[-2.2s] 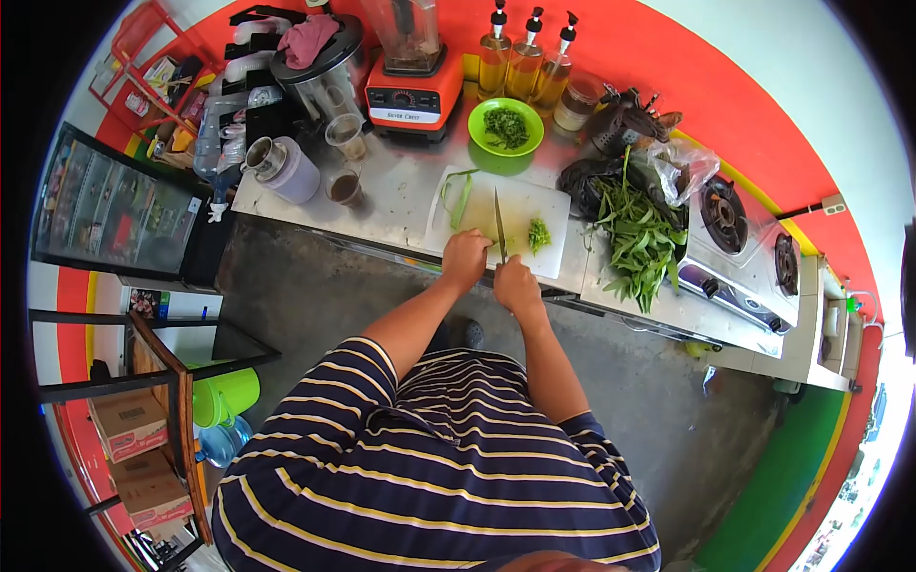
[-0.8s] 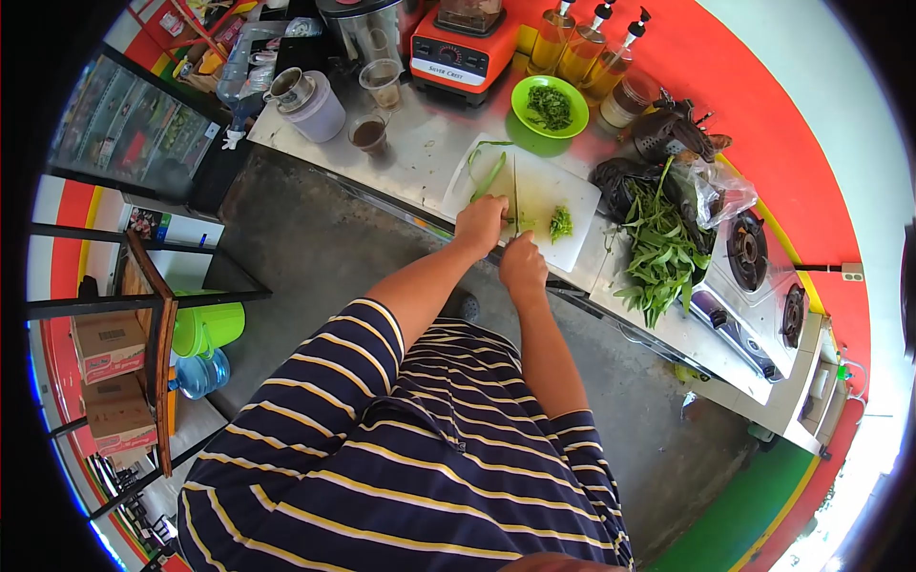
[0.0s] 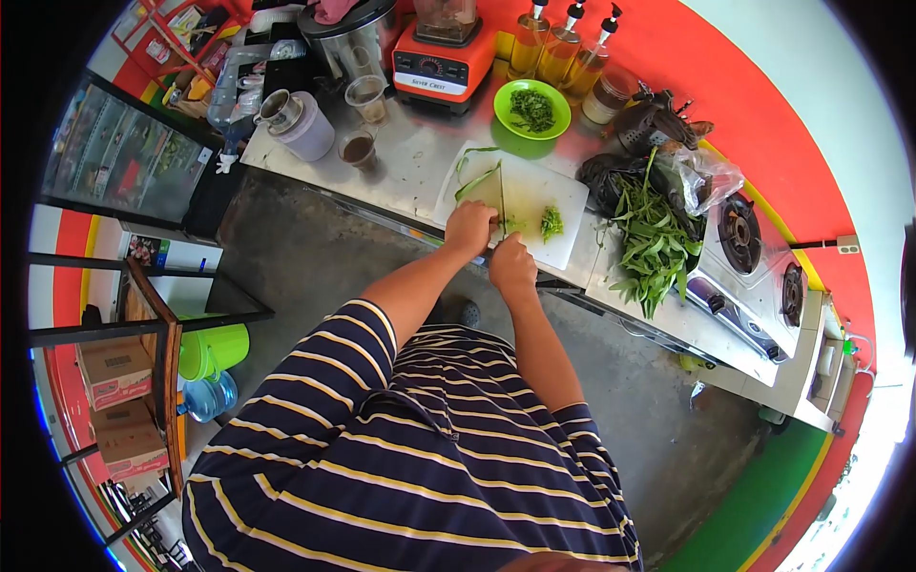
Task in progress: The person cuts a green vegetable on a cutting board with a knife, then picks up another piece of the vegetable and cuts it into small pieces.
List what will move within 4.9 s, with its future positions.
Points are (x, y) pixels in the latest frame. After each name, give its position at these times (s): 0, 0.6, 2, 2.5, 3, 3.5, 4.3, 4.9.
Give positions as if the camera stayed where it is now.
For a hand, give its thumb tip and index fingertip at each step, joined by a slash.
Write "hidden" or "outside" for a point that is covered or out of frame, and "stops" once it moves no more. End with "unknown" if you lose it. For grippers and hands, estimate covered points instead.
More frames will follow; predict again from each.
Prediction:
kitchen knife: (504, 209) (500, 215) (522, 221) (515, 224) (517, 220) (513, 222) stops
short green vegetable stalk: (498, 222) (494, 223) (517, 233) (513, 232) stops
left hand: (493, 225)/(492, 218) (487, 229)/(493, 222) (511, 235)/(511, 234) (513, 234)/(511, 232) (507, 235)/(507, 228) stops
right hand: (504, 247)/(512, 244) (498, 251)/(508, 248) (523, 258)/(529, 256) (515, 264)/(524, 260) (518, 259)/(528, 254) (513, 261)/(524, 257) (519, 260)/(527, 257) (508, 261)/(521, 262)

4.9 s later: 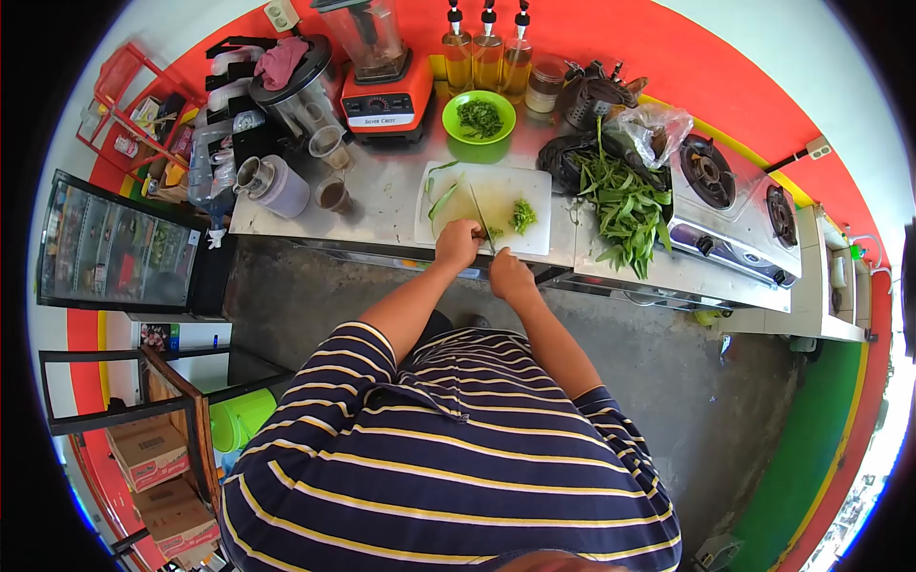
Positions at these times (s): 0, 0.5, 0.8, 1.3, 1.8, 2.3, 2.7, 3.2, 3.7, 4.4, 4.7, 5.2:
kitchen knife: (484, 226) (482, 221) (479, 225) (479, 227) (499, 220) (502, 208) (508, 208) (495, 216) (493, 216) stops
right hand: (492, 260)/(506, 259) (497, 259)/(505, 249) (491, 259)/(499, 253) (490, 258)/(498, 253) (500, 249)/(516, 246) (506, 232)/(521, 231) (511, 234)/(525, 237) (501, 249)/(511, 249) (500, 255)/(507, 248) stops

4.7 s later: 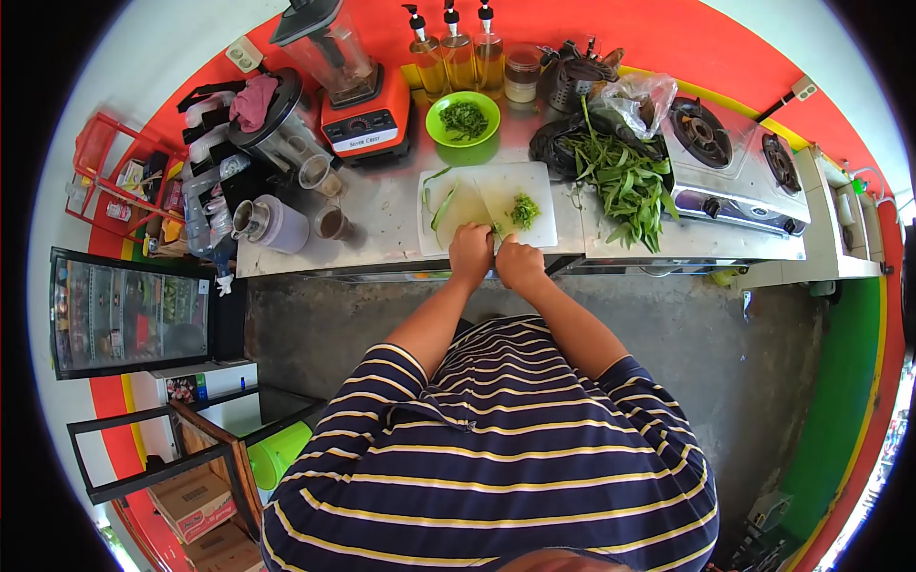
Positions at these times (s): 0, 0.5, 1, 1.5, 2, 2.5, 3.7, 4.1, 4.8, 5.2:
kitchen knife: (492, 219) (488, 217) (488, 222) (482, 216) (481, 216) (477, 217) (474, 217) (490, 219) (495, 231) (515, 228)
left hand: (489, 231)/(488, 232) (485, 231)/(484, 229) (484, 231)/(484, 229) (482, 230)/(481, 229) (477, 233)/(478, 231) (479, 232)/(478, 230) (470, 227)/(470, 225) (463, 234)/(466, 232) (438, 230)/(432, 224) (435, 217)/(433, 215)
right hand: (508, 254)/(515, 245) (506, 253)/(512, 243) (504, 259)/(511, 249) (501, 253)/(508, 246) (501, 250)/(507, 243) (498, 254)/(505, 247) (489, 251)/(497, 242) (497, 247)/(508, 243) (512, 258)/(527, 255) (525, 258)/(538, 254)

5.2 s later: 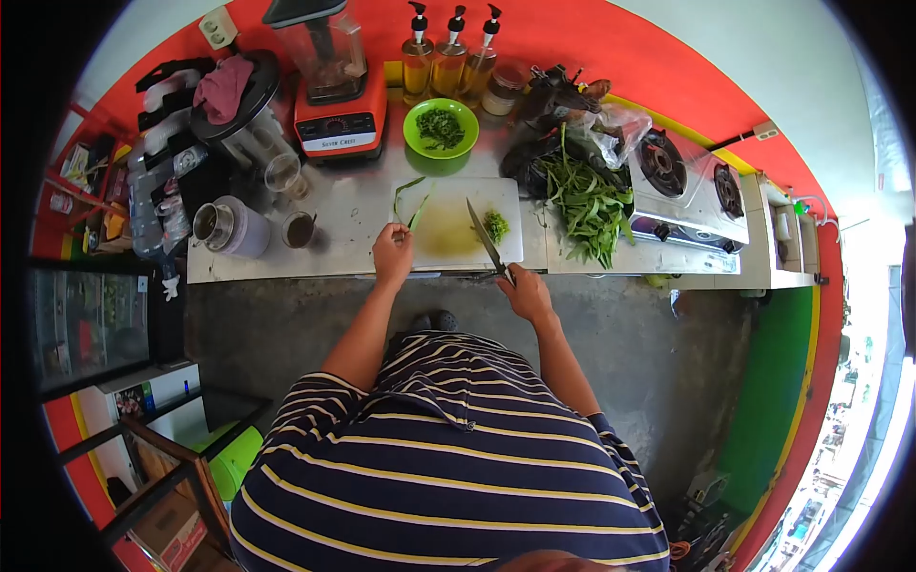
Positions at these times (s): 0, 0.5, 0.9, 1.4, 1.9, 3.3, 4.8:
kitchen knife: (490, 246) (505, 213) (499, 194) (487, 216) (455, 241) (473, 232) (452, 230)
long green vegetable stalk: (415, 217) (442, 228) (463, 242) (446, 247) (397, 220) (407, 226) (406, 235)
left hand: (410, 230)/(408, 228) (429, 247)/(427, 236) (449, 253)/(452, 244) (414, 242)/(413, 237) (385, 200)/(391, 200) (440, 234)/(440, 229) (422, 244)/(435, 229)
right hand: (499, 276)/(510, 272) (505, 245)/(511, 246) (486, 219)/(486, 222) (474, 238)/(475, 246) (463, 267)/(467, 267) (476, 255)/(485, 260) (455, 261)/(466, 265)

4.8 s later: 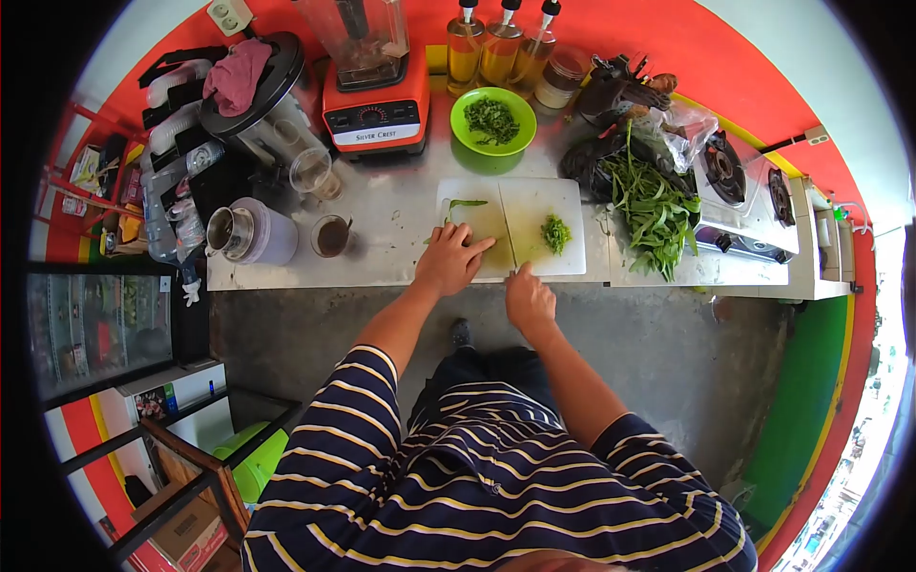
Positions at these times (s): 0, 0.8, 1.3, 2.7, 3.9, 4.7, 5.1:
kitchen knife: (510, 237) (508, 247) (504, 236) (499, 227) (495, 231) (491, 232) (535, 231)
right hand: (512, 274)/(524, 278) (505, 284)/(520, 286) (503, 274)/(518, 275) (499, 261)/(512, 266) (496, 261)/(510, 265) (491, 268)/(505, 269) (529, 268)/(541, 272)

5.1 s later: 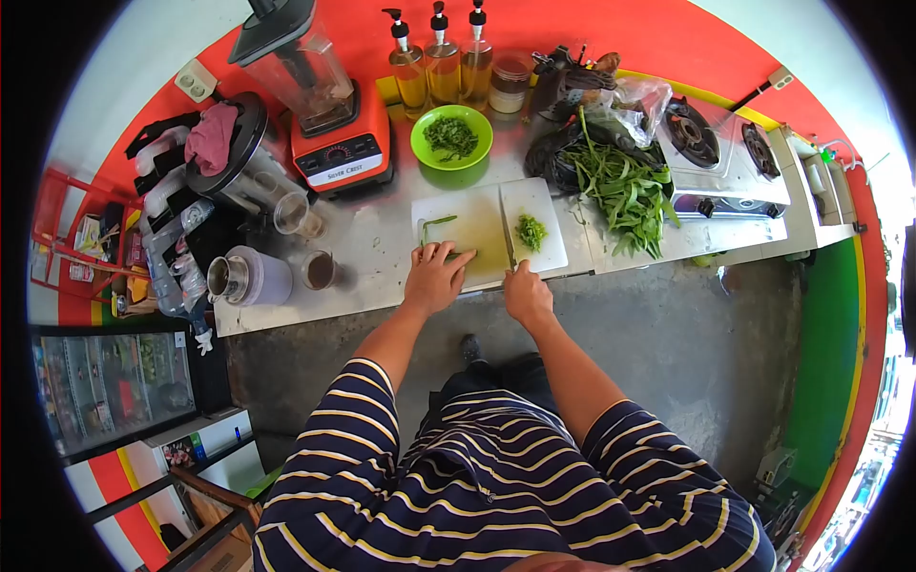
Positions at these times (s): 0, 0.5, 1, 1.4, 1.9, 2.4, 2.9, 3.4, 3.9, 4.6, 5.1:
kitchen knife: (507, 233) (484, 242) (483, 242) (481, 241) (479, 244) (475, 236) (472, 242) (469, 245) (468, 246) (465, 246) (494, 241)
right hand: (507, 270)/(521, 272) (485, 278)/(500, 279) (487, 272)/(500, 270) (484, 270)/(498, 270) (482, 280)/(497, 281) (480, 266)/(494, 267) (478, 277)/(490, 274) (471, 277)/(485, 280) (472, 280)/(486, 281) (466, 278)/(482, 276) (493, 274)/(508, 274)

